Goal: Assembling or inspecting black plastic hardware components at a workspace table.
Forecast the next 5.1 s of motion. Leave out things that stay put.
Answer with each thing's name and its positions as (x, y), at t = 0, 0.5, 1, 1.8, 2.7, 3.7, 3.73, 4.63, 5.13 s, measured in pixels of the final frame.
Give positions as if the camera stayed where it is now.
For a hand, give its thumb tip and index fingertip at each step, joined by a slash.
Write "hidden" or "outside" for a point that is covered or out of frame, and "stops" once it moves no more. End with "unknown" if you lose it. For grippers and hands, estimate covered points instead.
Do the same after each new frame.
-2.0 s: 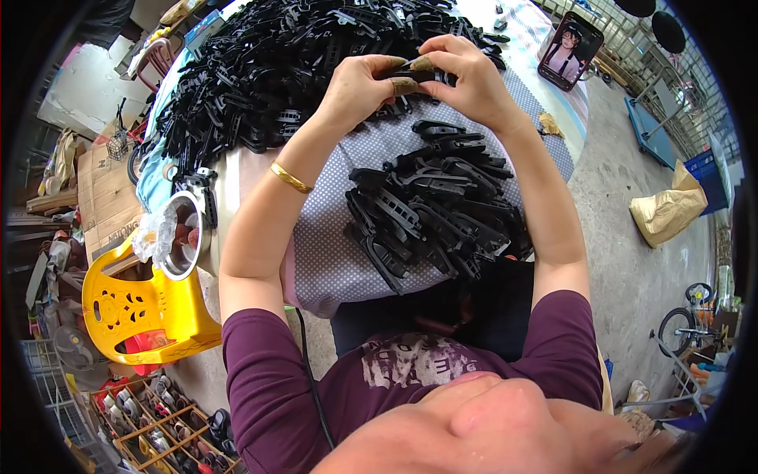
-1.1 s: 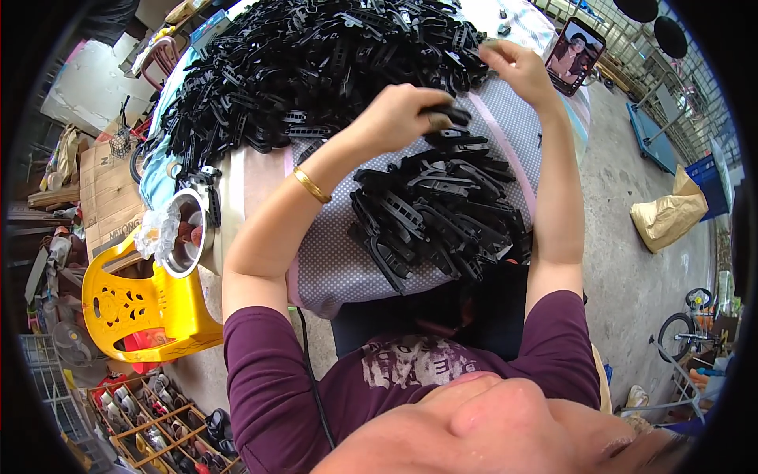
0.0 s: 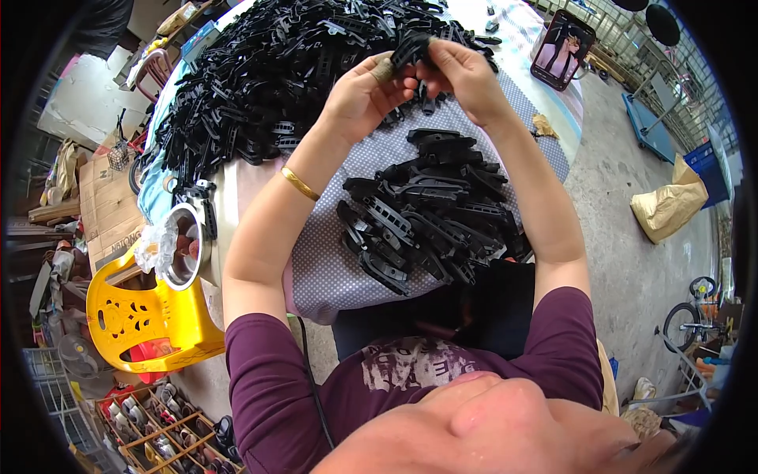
black plastic clip: (410, 50) (398, 68) (393, 75) (443, 125) hidden hidden hidden hidden hidden
black plastic clip: hidden hidden hidden hidden (427, 87) (408, 66) (408, 66) (416, 63) (423, 79)
left hand: (379, 60)/(397, 57) (391, 78)/(403, 60) (397, 77)/(402, 67) (441, 138)/(455, 112) (416, 108)/(407, 97) (408, 80)/(399, 56) (407, 80)/(401, 55) (401, 68)/(398, 42) (417, 84)/(422, 63)
right hand: (432, 44)/(412, 52) (399, 79)/(393, 54) (402, 76)/(395, 66) (460, 47)/(445, 42) (448, 96)/(440, 84) (418, 62)/(404, 61) (419, 62)/(405, 61) (416, 76)/(416, 46) (456, 44)/(434, 40)

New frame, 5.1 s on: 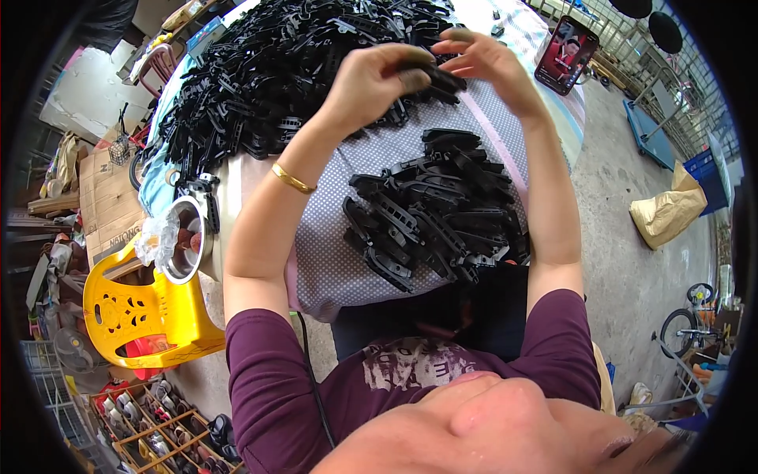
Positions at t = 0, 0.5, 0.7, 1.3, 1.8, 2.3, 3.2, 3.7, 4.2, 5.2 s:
black plastic clip: hidden hidden hidden hidden hidden hidden (423, 76) (421, 99) (419, 72) (422, 74)
left hand: (430, 83)/(435, 63) (422, 102)/(440, 86) (424, 107)/(440, 96) (393, 50)/(417, 65) (421, 68)/(423, 70) (426, 81)/(422, 63) (430, 83)/(428, 59) (418, 84)/(427, 87) (400, 61)/(416, 67) (419, 85)/(421, 61)
right hand: (469, 46)/(447, 41) (448, 93)/(436, 81) (447, 98)/(438, 84) (434, 72)/(428, 50) (427, 80)/(420, 51) (430, 84)/(428, 59) (451, 78)/(445, 81) (470, 76)/(469, 57) (427, 77)/(422, 58) (434, 89)/(428, 63)

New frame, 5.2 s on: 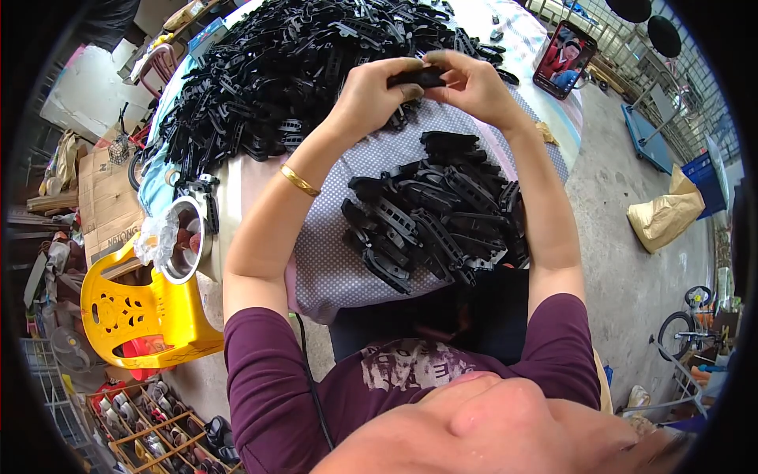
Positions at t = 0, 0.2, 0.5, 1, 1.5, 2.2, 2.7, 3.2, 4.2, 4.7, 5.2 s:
black plastic clip: hidden hidden hidden hidden hidden (405, 89) (421, 90) (418, 90) (476, 156) stops
left hand: (414, 90)/(416, 65) (413, 84)/(411, 60) (412, 82)/(410, 53) (415, 94)/(422, 67) (425, 73)/(438, 59) (394, 90)/(399, 76) (394, 94)/(401, 84) (406, 86)/(410, 77) (453, 167)/(468, 148) (413, 95)/(415, 89) (399, 81)/(409, 85)
right hand: (429, 94)/(424, 67) (425, 87)/(423, 68) (424, 84)/(423, 67) (443, 67)/(432, 55) (466, 71)/(458, 46) (437, 78)/(426, 56) (415, 99)/(412, 81) (417, 97)/(415, 79) (469, 75)/(476, 67) (448, 76)/(446, 69) (462, 66)/(461, 58)

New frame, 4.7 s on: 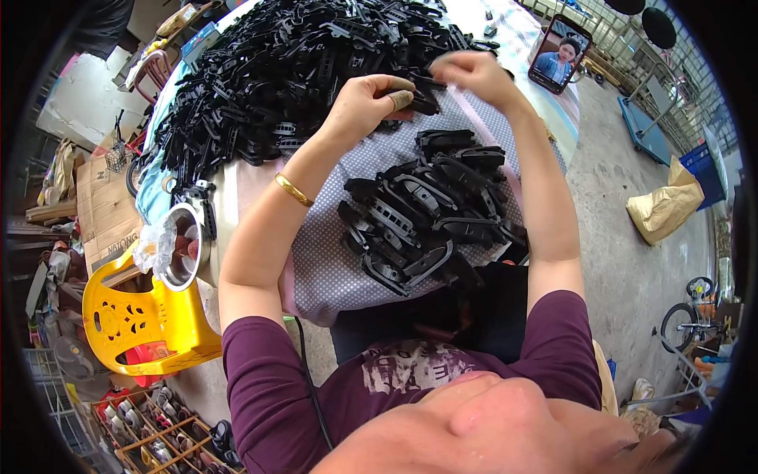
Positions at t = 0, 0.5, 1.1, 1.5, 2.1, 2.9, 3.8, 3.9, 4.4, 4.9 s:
black plastic clip: (417, 101) (409, 93) (409, 80) (402, 73) hidden hidden hidden hidden hidden hidden
black plastic clip: hidden hidden hidden hidden hidden (392, 64) (398, 80) (399, 79) (434, 147) hidden
left hand: (408, 94)/(410, 87) (393, 80)/(404, 84) (397, 71)/(400, 58) (398, 78)/(395, 47) (441, 106)/(443, 91) (371, 58)/(380, 54) (394, 86)/(395, 66) (395, 88)/(397, 66) (426, 154)/(439, 138) (418, 92)/(425, 83)
right hand: (443, 73)/(440, 66) (456, 63)/(455, 54) (412, 90)/(401, 70) (416, 92)/(404, 68) (468, 53)/(461, 42) (416, 66)/(409, 47) (409, 99)/(401, 70) (409, 98)/(404, 73) (474, 48)/(478, 42) (462, 58)/(460, 48)

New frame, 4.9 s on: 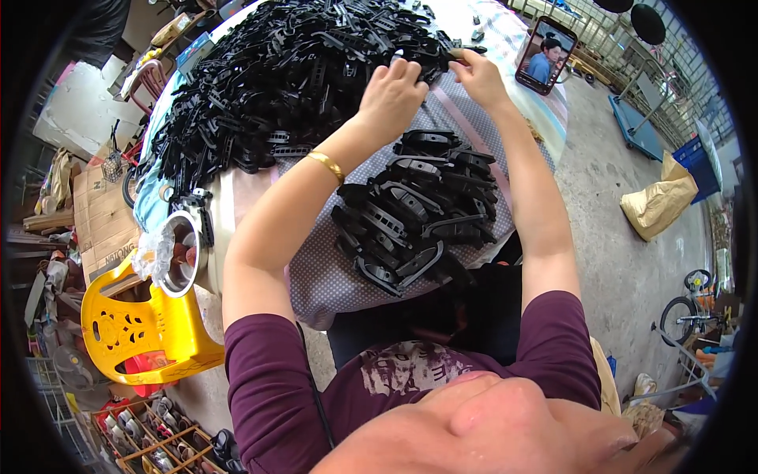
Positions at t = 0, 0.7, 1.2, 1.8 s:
black plastic clip: hidden (387, 86) (397, 85) (432, 153)
left hand: (407, 98)/(414, 90) (377, 67)/(384, 74) (392, 93)/(394, 81) (428, 172)/(442, 140)
right hand: (450, 64)/(448, 54) (394, 93)/(387, 75) (405, 94)/(398, 66) (461, 48)/(461, 36)

